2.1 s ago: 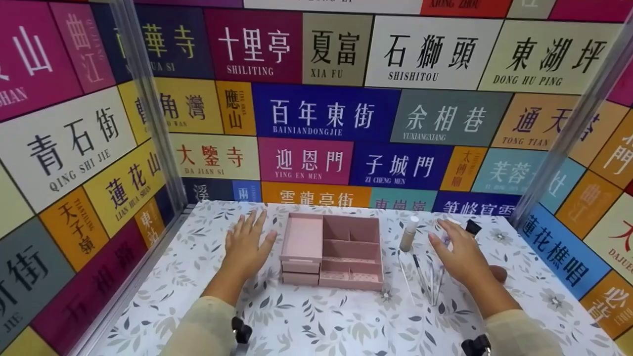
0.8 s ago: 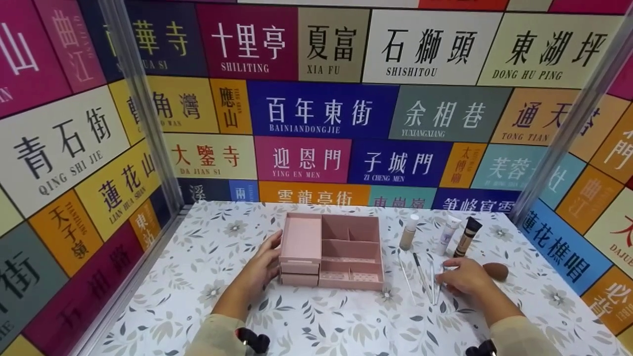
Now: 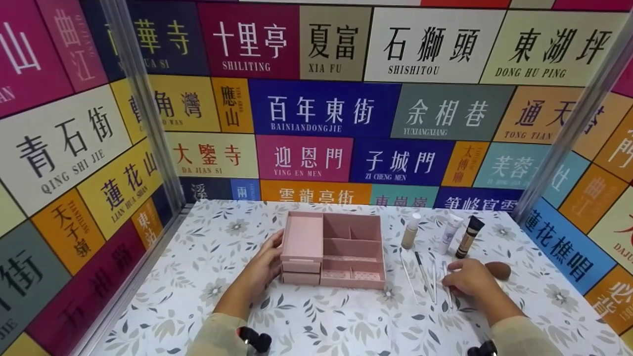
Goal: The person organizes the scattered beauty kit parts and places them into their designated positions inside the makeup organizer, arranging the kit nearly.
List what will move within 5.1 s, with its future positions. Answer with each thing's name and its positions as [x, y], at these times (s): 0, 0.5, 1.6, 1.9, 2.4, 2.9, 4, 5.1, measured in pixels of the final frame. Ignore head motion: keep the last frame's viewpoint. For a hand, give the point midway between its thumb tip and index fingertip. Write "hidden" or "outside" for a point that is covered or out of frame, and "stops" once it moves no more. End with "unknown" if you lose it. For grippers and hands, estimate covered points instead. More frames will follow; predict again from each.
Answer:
slim white makeup brush: [448, 288] [446, 283] [379, 248] [353, 238] [325, 229] [299, 229] [288, 236] [288, 236]
right hand: [451, 271] [448, 259] [383, 232] [358, 221] [331, 213] [307, 210] [305, 211] [428, 236]

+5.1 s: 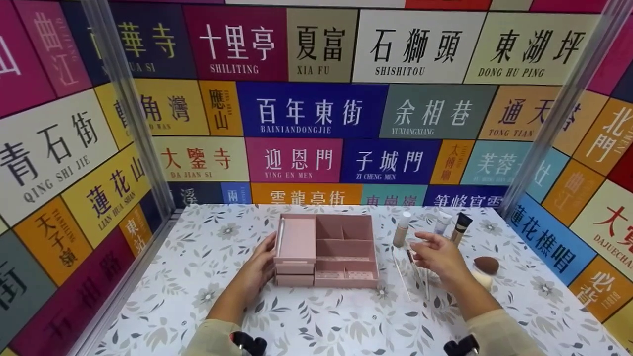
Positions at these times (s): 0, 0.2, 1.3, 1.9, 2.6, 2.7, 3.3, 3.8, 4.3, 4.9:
short white makeup brush: [426, 283] [426, 283] [426, 283] [427, 277] [430, 278] [430, 277] [426, 269] [410, 258] [394, 247] [358, 238]
right hand: [418, 234] [425, 236] [435, 258] [430, 265] [433, 262] [433, 262] [429, 250] [414, 240] [398, 229] [363, 220]

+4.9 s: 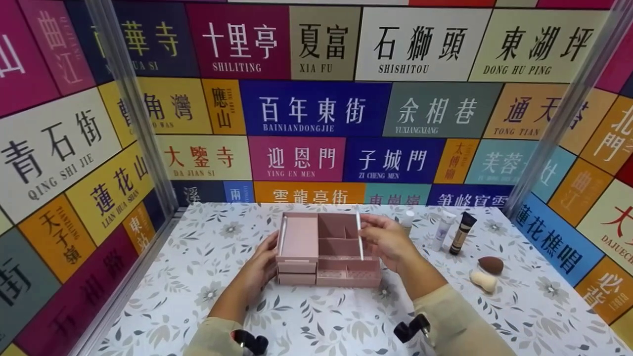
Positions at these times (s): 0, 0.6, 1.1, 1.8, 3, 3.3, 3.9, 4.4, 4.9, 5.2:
short white makeup brush: [360, 237] [329, 232] [305, 229] [295, 232] [293, 237] stops
right hand: [365, 219] [334, 216] [312, 213] [303, 217] [336, 223] [356, 227] [394, 231] [421, 236] [426, 242] [427, 248]

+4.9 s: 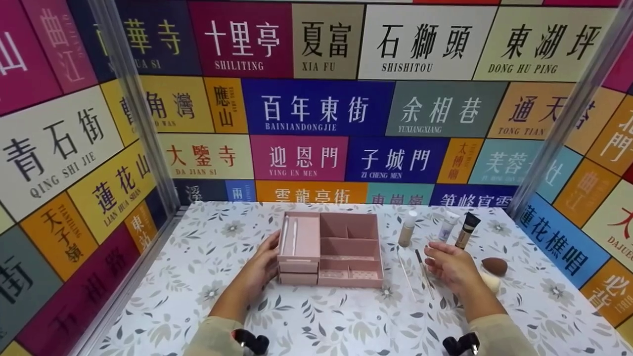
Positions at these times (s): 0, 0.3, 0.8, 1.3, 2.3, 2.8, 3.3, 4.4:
dark-tipped eyebrow brush: [423, 271] [423, 271] [423, 271] [424, 271] [433, 263] [428, 259] [408, 247] [357, 238]
right hand: [429, 243] [429, 249] [429, 257] [426, 263] [437, 251] [433, 246] [415, 234] [364, 224]

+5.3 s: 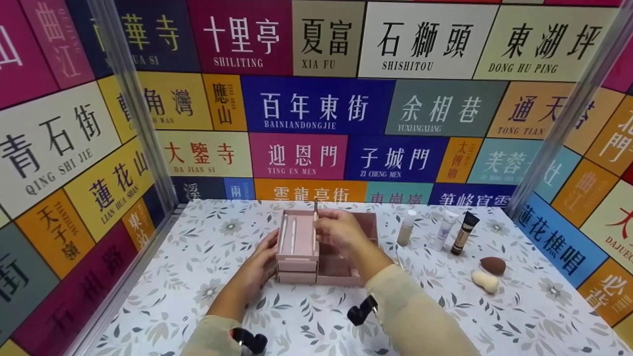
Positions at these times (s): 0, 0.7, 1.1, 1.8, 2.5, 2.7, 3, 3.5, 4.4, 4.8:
dark-tipped eyebrow brush: [315, 227] [304, 227] [300, 234] stops
right hand: [321, 212] [311, 215] [312, 217] [331, 216] [384, 224] [395, 225] [403, 227] [412, 238] [409, 255] [406, 261]

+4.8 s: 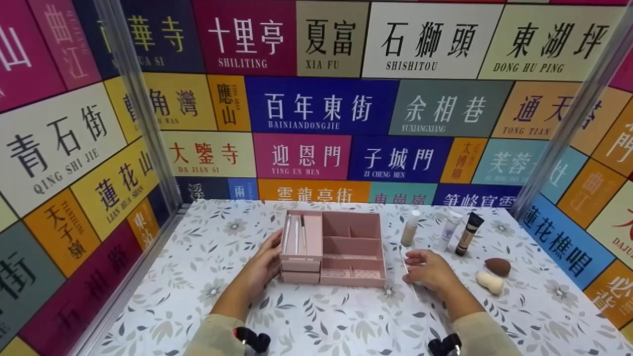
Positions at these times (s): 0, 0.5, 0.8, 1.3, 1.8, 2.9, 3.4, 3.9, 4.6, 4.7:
long white makeup brush: [408, 273] [410, 273] [413, 273] [414, 273] [416, 272] [394, 253] [368, 235] [335, 226] [318, 229] [317, 229]
right hand: [410, 262] [412, 260] [415, 257] [417, 261] [419, 259] [395, 234] [372, 216] [340, 211] [322, 213] [322, 213]

